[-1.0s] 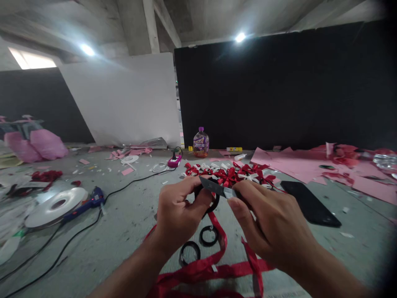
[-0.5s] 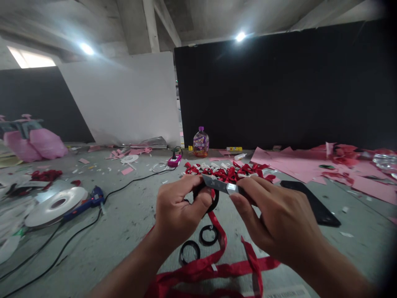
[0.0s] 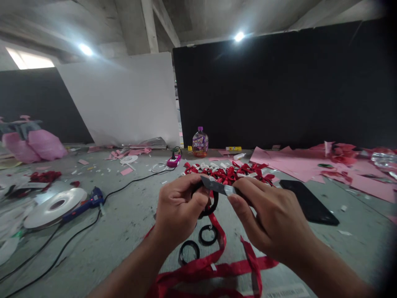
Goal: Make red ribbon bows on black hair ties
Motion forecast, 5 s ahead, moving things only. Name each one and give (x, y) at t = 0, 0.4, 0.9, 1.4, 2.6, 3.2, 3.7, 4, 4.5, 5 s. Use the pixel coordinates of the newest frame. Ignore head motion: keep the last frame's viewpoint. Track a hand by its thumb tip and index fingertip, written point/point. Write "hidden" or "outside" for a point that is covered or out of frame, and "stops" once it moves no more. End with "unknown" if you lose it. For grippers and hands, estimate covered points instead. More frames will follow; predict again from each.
red and black utility knife: (229, 190) (229, 191) (232, 188) (231, 188) (232, 186) (229, 193) (231, 193) (250, 172) (249, 190) (248, 182)
left hand: (204, 187)/(215, 189) (205, 190)/(216, 188) (204, 189)/(214, 191) (207, 189)/(216, 188) (208, 183)/(211, 186) (210, 188)/(214, 190) (203, 197)/(210, 198) (206, 191)/(214, 191) (222, 191)/(228, 191) (219, 185)/(221, 179)
right hand: (231, 197)/(235, 202) (233, 198)/(237, 204) (232, 196)/(237, 201) (231, 194)/(241, 207) (234, 192)/(246, 207) (229, 200)/(237, 205) (230, 200)/(242, 207) (248, 178)/(261, 199) (226, 195)/(215, 187) (221, 195)/(222, 188)

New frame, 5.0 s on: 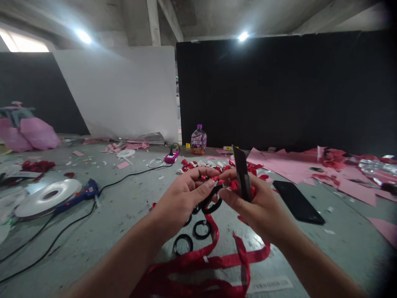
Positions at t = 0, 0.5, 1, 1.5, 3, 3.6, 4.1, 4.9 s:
black hair tie: (213, 199) (211, 186) (218, 181) (216, 176) hidden outside outside outside
red and black utility knife: (244, 180) (255, 186) (269, 179) (254, 181) outside outside outside outside
left hand: (216, 181)/(219, 175) (193, 164)/(183, 165) (206, 177)/(211, 188) (220, 181)/(219, 193) unknown
right hand: (218, 191)/(219, 184) (242, 191)/(240, 184) (230, 184)/(245, 186) (220, 190)/(232, 193) outside outside outside outside

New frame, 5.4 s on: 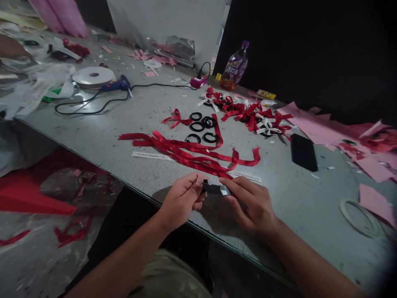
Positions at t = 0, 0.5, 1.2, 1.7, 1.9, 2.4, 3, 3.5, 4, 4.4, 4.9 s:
black hair tie: (205, 184) (204, 188) (206, 189) (205, 191) (206, 191) (206, 191) (206, 190) (206, 190) (211, 193) stops
red and black utility knife: (224, 190) (226, 192) (228, 193) (228, 194) (228, 194) (229, 195) (228, 194) (225, 196) (225, 200) (226, 202) (229, 200)
left hand: (208, 179)/(207, 190) (209, 186)/(212, 194) (211, 188)/(214, 196) (207, 187)/(212, 196) (210, 189)/(213, 196) (213, 191)/(215, 199) (207, 184)/(205, 196) (208, 183)/(207, 197) (214, 187)/(211, 200) (216, 190)/(210, 205) (215, 190)/(209, 205)
right hand: (228, 198)/(218, 181) (231, 199)/(219, 183) (230, 200)/(220, 185) (230, 200)/(219, 184) (230, 201)/(220, 185) (231, 202)/(220, 186) (229, 200)/(218, 185) (226, 204)/(217, 187) (228, 207)/(218, 190) stops

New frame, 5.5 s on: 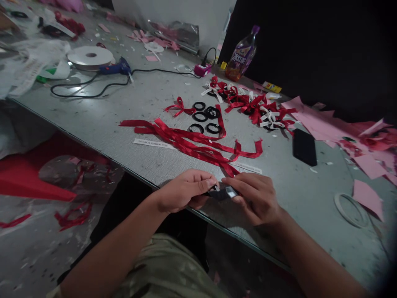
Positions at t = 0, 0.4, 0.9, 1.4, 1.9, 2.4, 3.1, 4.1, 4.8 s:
black hair tie: (214, 187) (214, 184) (213, 181) (205, 172) (170, 151) (180, 149) (190, 148) (171, 147) (157, 137)
red and black utility knife: (231, 192) (230, 196) (244, 181) (231, 163) (226, 128) (226, 142) (202, 163) (213, 136) (182, 149)
left hand: (218, 180)/(210, 194) (224, 189)/(213, 202) (218, 172)/(214, 184) (204, 154)/(212, 165) (158, 145)/(176, 171) (173, 158)/(185, 155) (185, 159)/(196, 158) (168, 143)/(175, 160) (153, 145)/(161, 145)
right hand: (233, 198)/(223, 183) (233, 202)/(221, 187) (236, 188)/(234, 176) (204, 172)/(204, 162) (181, 154)/(163, 142) (181, 161)/(175, 152) (204, 158)/(183, 144) (187, 145)/(197, 156) (181, 161)/(183, 151)

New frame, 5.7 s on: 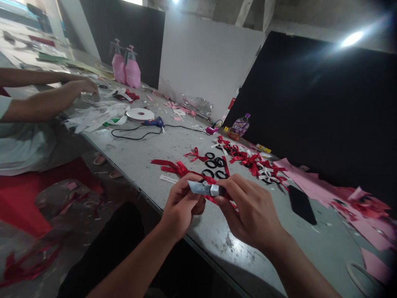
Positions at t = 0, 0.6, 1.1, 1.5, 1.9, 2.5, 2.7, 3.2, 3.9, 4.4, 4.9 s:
black hair tie: (203, 182) (200, 183) (201, 185) (201, 183) (203, 192) (204, 190) (204, 189) (203, 181) (197, 183) (201, 188) (206, 201)
red and black utility knife: (215, 190) (215, 194) (216, 196) (217, 192) (219, 192) (219, 190) (219, 189) (220, 186) (216, 190) (217, 195) (218, 205)
left hand: (201, 187)/(202, 189) (195, 190)/(200, 192) (197, 191)/(202, 195) (197, 191)/(202, 196) (201, 189)/(205, 194) (200, 186)/(204, 193) (201, 185)/(204, 193) (201, 182)/(204, 184) (197, 180)/(190, 191) (199, 189)/(190, 199) (203, 195)/(196, 209)
right hand: (217, 198)/(217, 193) (216, 200)/(219, 204) (217, 201)/(222, 209) (217, 200)/(222, 207) (219, 198)/(226, 206) (219, 195)/(228, 203) (220, 194)/(228, 202) (221, 186)/(230, 206) (217, 196)/(226, 205) (219, 204)/(222, 205) (220, 213)/(226, 213)

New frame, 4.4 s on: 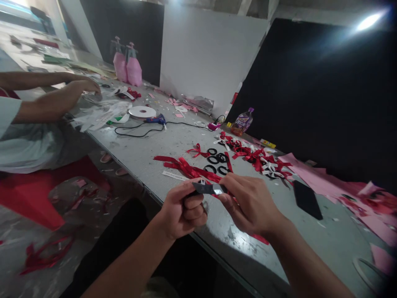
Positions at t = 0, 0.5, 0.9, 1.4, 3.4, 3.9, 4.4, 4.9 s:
black hair tie: (202, 182) (206, 194) (202, 193) (207, 189) (196, 179) (199, 180) (206, 184) (192, 180)
red and black utility knife: (218, 189) (219, 198) (221, 196) (231, 190) (312, 207) (276, 202) (245, 198) (218, 195)
left hand: (199, 183)/(191, 192) (203, 188)/(196, 202) (204, 192)/(201, 204) (206, 184)/(205, 197) (193, 179)/(197, 182) (197, 184)/(201, 184) (205, 191)/(210, 189) (199, 193)/(204, 187)
right hand: (219, 197)/(223, 199) (220, 206)/(227, 206) (223, 204)/(229, 205) (210, 199)/(212, 191) (312, 160)/(290, 169) unknown

